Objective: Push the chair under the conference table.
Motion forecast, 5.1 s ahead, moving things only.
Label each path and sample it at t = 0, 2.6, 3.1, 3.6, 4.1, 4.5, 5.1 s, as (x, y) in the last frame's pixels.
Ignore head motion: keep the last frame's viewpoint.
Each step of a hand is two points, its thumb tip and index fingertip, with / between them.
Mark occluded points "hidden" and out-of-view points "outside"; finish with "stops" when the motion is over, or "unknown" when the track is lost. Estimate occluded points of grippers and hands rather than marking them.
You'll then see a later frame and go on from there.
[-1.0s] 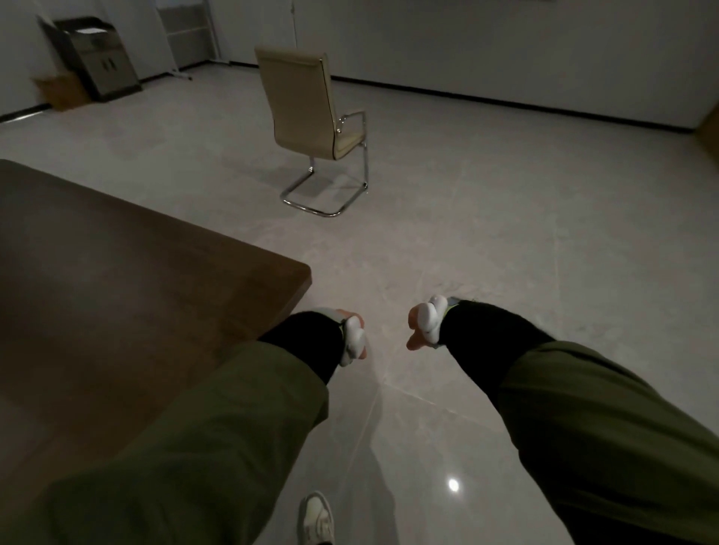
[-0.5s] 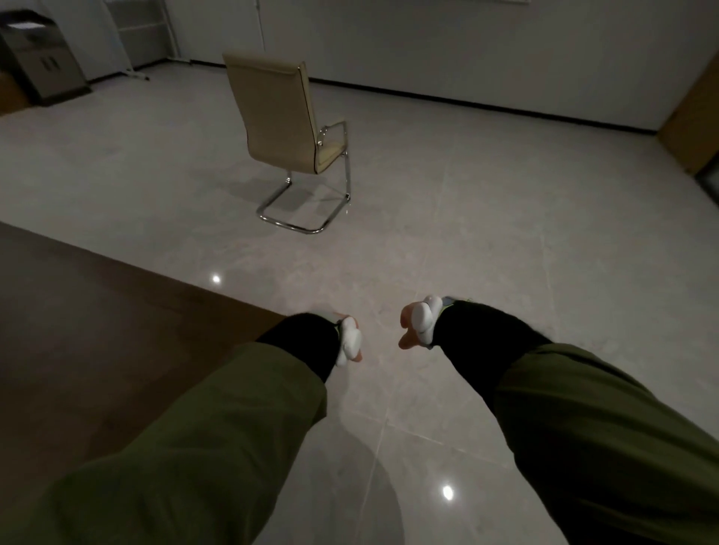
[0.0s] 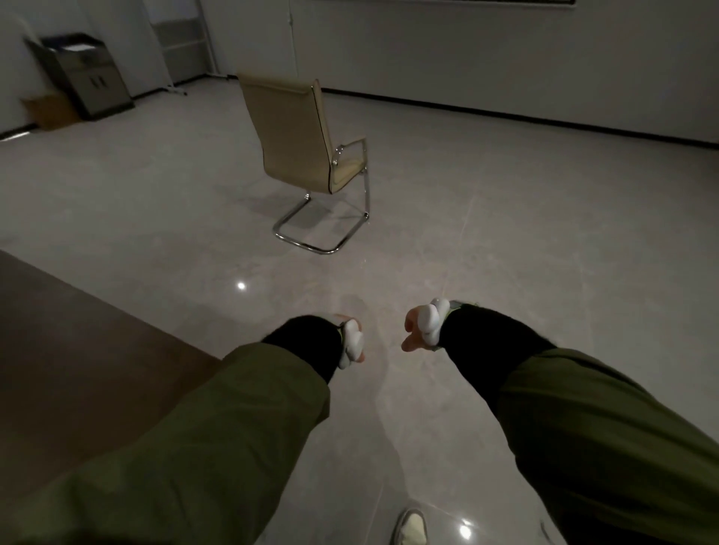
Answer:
beige chair with chrome frame: (298, 146) (298, 146) (298, 146) (298, 146) (291, 151) (298, 157) (308, 164)
left hand: (358, 353)/(348, 337) (357, 158)/(351, 149) (296, 124)/(296, 119) unknown
right hand: (397, 336)/(413, 315) (360, 164)/(365, 158) (315, 141)/(319, 139) (305, 133)/(307, 134) (285, 87)/(282, 85) (285, 85)/(289, 79) (286, 95)/(293, 86)

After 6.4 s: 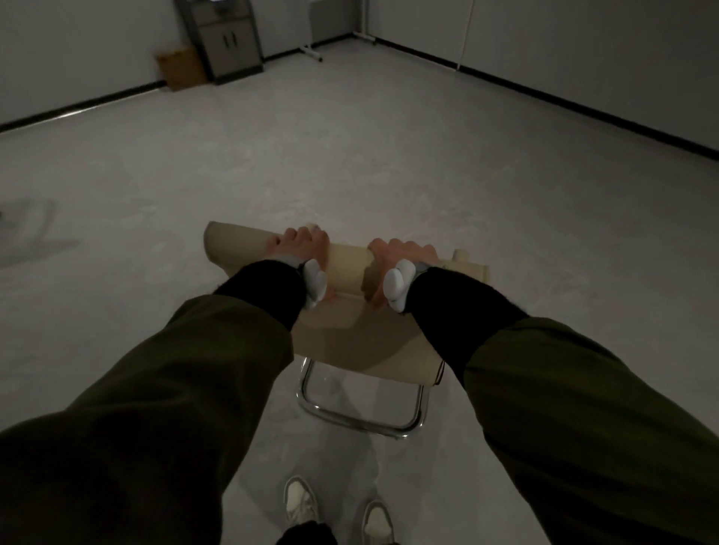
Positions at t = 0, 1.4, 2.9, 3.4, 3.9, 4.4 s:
beige chair with chrome frame: (354, 309) (336, 347) (323, 418) (321, 437) (322, 475) (348, 510)
left hand: (324, 289)/(319, 242) (277, 428)/(263, 376) (401, 533)/(331, 512) (433, 534)/(355, 522) (470, 507)/(402, 540) (502, 513)/outside
right hand: (370, 292)/(376, 258) (358, 403)/(333, 337) (431, 470)/(379, 416) (453, 451)/(392, 423) (461, 416)/(406, 422) (464, 441)/(395, 470)

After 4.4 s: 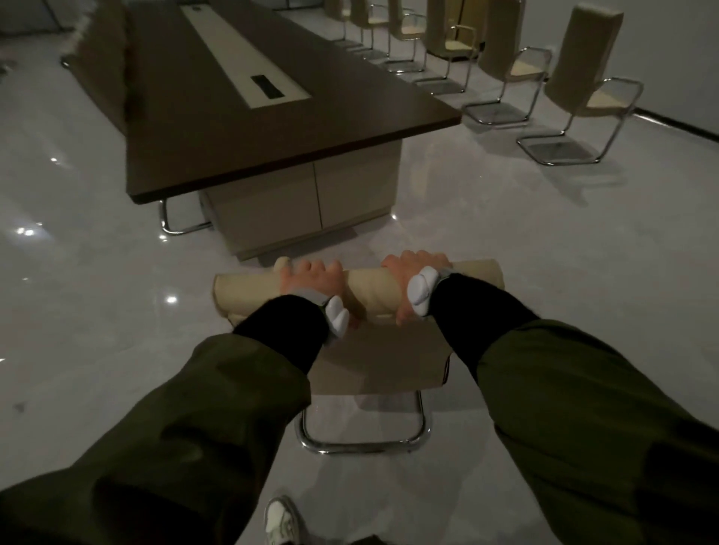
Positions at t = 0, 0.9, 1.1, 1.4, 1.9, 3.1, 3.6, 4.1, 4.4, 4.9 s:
beige chair with chrome frame: (368, 331) (337, 281) (333, 263) (327, 236) (317, 208) (351, 181) (372, 176) (376, 165) (376, 162) (351, 153)
left hand: (353, 321)/(334, 276) (330, 268)/(309, 231) (327, 246)/(307, 214) (320, 217)/(302, 192) (308, 184)/(292, 163) (354, 152)/(326, 139) (378, 148)/(353, 136) (382, 136)/(362, 125) (380, 135)/(361, 124) (353, 129)/(339, 117)
right hand: (396, 320)/(388, 269) (357, 262)/(347, 225) (356, 235)/(364, 230) (346, 216)/(343, 196) (328, 187)/(323, 169) (365, 145)/(356, 144) (389, 145)/(375, 133) (395, 134)/(380, 119) (393, 134)/(380, 119) (368, 128)/(357, 110)

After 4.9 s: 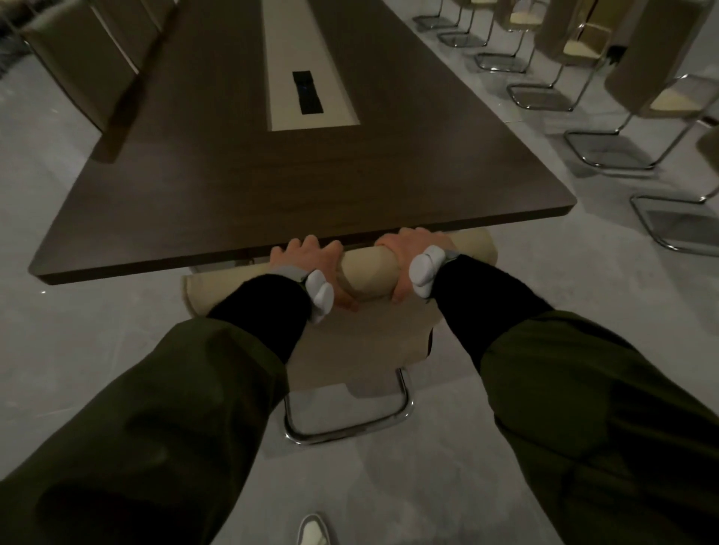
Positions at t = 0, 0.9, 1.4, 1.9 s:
beige chair with chrome frame: (354, 317) (347, 314) (379, 320) (343, 269)
left hand: (356, 307)/(340, 261) (337, 305)/(324, 256) (408, 282)/(394, 245) (524, 312)/(517, 300)
right hand: (391, 298)/(380, 247) (376, 294)/(381, 240) (436, 294)/(447, 246) (572, 326)/(581, 306)

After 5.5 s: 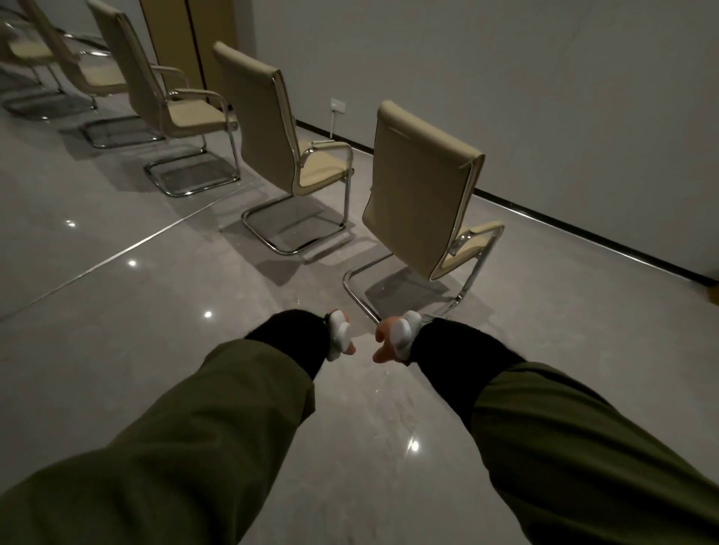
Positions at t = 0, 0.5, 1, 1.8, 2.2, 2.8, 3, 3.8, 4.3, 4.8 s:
beige chair with chrome frame: (425, 202) (425, 202) (425, 202) (423, 220) (425, 229) (422, 229) (412, 228) (393, 232) (377, 242) (358, 245)
right hand: (373, 355)/(389, 340) (376, 275)/(393, 269) (417, 192)/(422, 186) (436, 162)/(450, 140) (438, 158)/(452, 146) (433, 161)/(448, 147) (435, 161)/(448, 148) (436, 168)/(439, 152) (410, 181)/(410, 161) (406, 184)/(399, 163)

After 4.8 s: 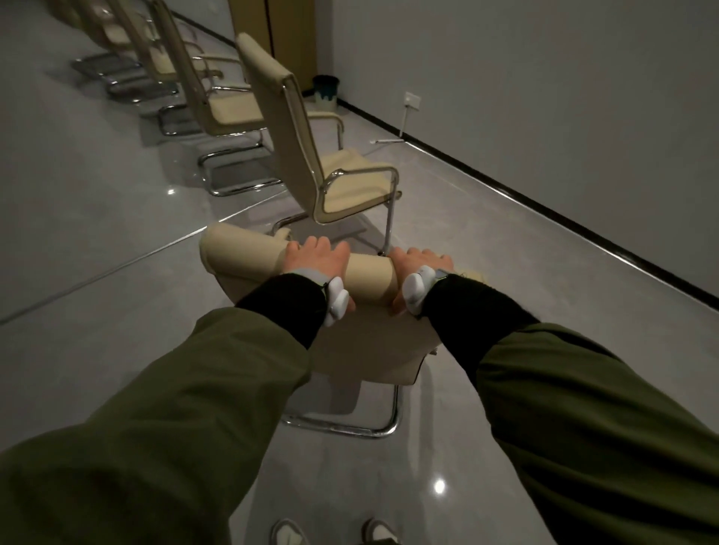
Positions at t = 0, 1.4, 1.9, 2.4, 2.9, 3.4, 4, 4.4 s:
beige chair with chrome frame: (362, 320) (390, 493) (430, 522) (452, 491) (537, 525) (609, 527) (562, 478) (515, 474)
left hand: (347, 312)/(339, 257) (359, 459)/(306, 414) (388, 497)/(323, 459) (403, 501)/(336, 494) outside outside (538, 493)/outside (502, 497)/outside
right hand: (392, 312)/(393, 265) (406, 426)/(367, 367) (427, 452)/(381, 392) (425, 430)/(374, 398) (479, 444)/(432, 432) (559, 462)/(507, 456) (504, 426)/(465, 429) (459, 433)/(421, 440)

